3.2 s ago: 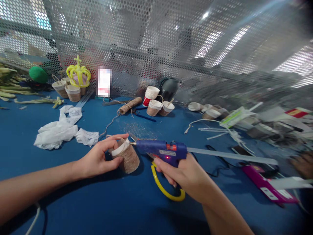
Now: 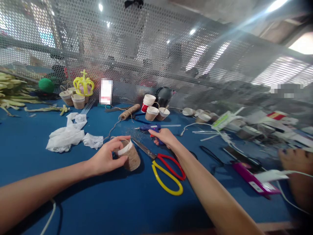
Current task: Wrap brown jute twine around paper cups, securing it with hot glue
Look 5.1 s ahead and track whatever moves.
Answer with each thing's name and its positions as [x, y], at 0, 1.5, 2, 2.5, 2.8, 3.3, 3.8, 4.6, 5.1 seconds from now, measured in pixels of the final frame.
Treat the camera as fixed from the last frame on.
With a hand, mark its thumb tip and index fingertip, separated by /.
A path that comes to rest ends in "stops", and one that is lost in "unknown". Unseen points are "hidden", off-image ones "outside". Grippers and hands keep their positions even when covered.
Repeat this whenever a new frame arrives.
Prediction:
twine-wrapped paper cup: [130, 156] [134, 165] [135, 167] [136, 168] [137, 167] [136, 163] [132, 164] stops
left hand: [126, 156]/[120, 157] [130, 162]/[126, 163] [131, 165]/[127, 165] [131, 166]/[126, 167] [132, 166]/[126, 167] [131, 168]/[129, 165] [132, 165]/[134, 160] stops
right hand: [150, 133]/[151, 133] [141, 143]/[145, 149] [142, 145]/[147, 153] [141, 144]/[147, 154] [141, 144]/[145, 154] [142, 144]/[144, 153] [139, 147]/[139, 151] stops

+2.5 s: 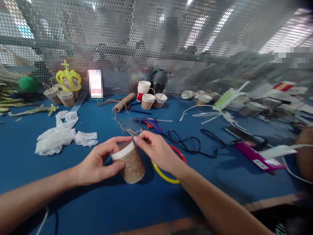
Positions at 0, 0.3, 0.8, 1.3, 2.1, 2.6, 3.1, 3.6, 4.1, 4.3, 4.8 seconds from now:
twine-wrapped paper cup: [130, 164] [130, 163] [130, 158] [126, 159] [125, 158] [126, 159] [125, 161] [123, 163] [126, 163] [131, 171] [137, 177]
brown jute twine strand: [124, 130] [124, 130] [123, 130] [119, 130] [118, 132] [118, 132] [119, 131] [119, 132] [117, 128] [121, 135] [110, 136]
left hand: [124, 162]/[118, 164] [124, 162]/[118, 164] [125, 164]/[123, 161] [126, 160]/[128, 155] [126, 161]/[127, 156] [126, 162]/[127, 157] [124, 158]/[122, 158] [120, 159]/[118, 162] [123, 161]/[119, 165] [126, 169]/[120, 172] [128, 177]/[121, 178]
right hand: [134, 137]/[142, 146] [134, 136]/[139, 147] [135, 137]/[139, 146] [132, 140]/[133, 145] [132, 140]/[131, 145] [131, 140]/[133, 145] [129, 143]/[132, 149] [126, 147]/[130, 154] [128, 138]/[129, 142] [122, 126]/[123, 130] [109, 133]/[117, 140]

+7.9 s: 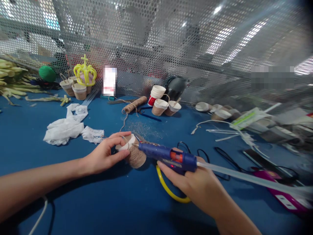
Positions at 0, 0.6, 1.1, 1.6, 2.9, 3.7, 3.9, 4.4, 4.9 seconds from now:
right hand: [165, 165]/[153, 163] [164, 166]/[153, 161] [170, 162]/[157, 164] [166, 163]/[157, 165] [163, 159]/[159, 163] [165, 163]/[158, 164] [168, 168]/[153, 167] [163, 157]/[166, 169] [162, 158]/[174, 176]

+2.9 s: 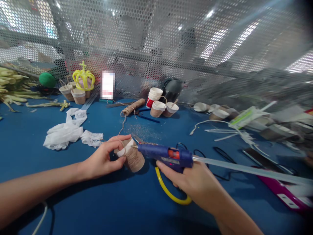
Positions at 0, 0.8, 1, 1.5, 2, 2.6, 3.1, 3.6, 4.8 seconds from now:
twine-wrapped paper cup: [133, 157] [133, 157] [131, 159] [133, 157] [133, 157] [131, 153] [129, 145] [128, 145] [130, 162]
blue hot glue gun: [167, 155] [166, 158] [163, 162] [168, 152] [168, 153] [167, 144] [167, 133] [157, 127] [157, 132]
brown jute twine strand: [123, 126] [123, 126] [123, 126] [123, 126] [123, 126] [123, 126] [123, 126] [123, 126] [129, 129]
left hand: [124, 157]/[121, 158] [124, 158]/[121, 159] [124, 157]/[121, 159] [124, 158]/[120, 160] [124, 158]/[120, 160] [123, 153]/[120, 154] [121, 146]/[117, 147] [121, 146]/[117, 147] [124, 158]/[122, 157]
right hand: [161, 160]/[157, 165] [163, 164]/[156, 166] [166, 169]/[151, 169] [161, 158]/[164, 170] [159, 160]/[172, 177] [157, 153]/[161, 164] [161, 139]/[161, 144] [152, 126]/[157, 136] [137, 141]/[141, 146]

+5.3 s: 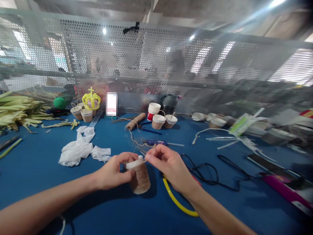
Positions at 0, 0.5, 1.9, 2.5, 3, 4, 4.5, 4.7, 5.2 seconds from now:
twine-wrapped paper cup: [138, 176] [139, 176] [138, 179] [140, 183] [142, 184] [139, 172] [139, 172] [138, 172] [139, 175]
left hand: [134, 173]/[132, 172] [134, 174]/[135, 174] [133, 176]/[129, 177] [137, 177]/[130, 177] [135, 173]/[134, 172] [121, 139]/[115, 155] [124, 144]/[118, 158] [126, 149]/[120, 155] [141, 178]/[140, 165]
right hand: [146, 155]/[152, 159] [150, 158]/[155, 163] [148, 159]/[152, 165] [147, 161]/[153, 167] [151, 166]/[157, 168] [145, 163]/[152, 168] [145, 164]/[151, 168] [145, 164]/[151, 168] [144, 167]/[148, 172]

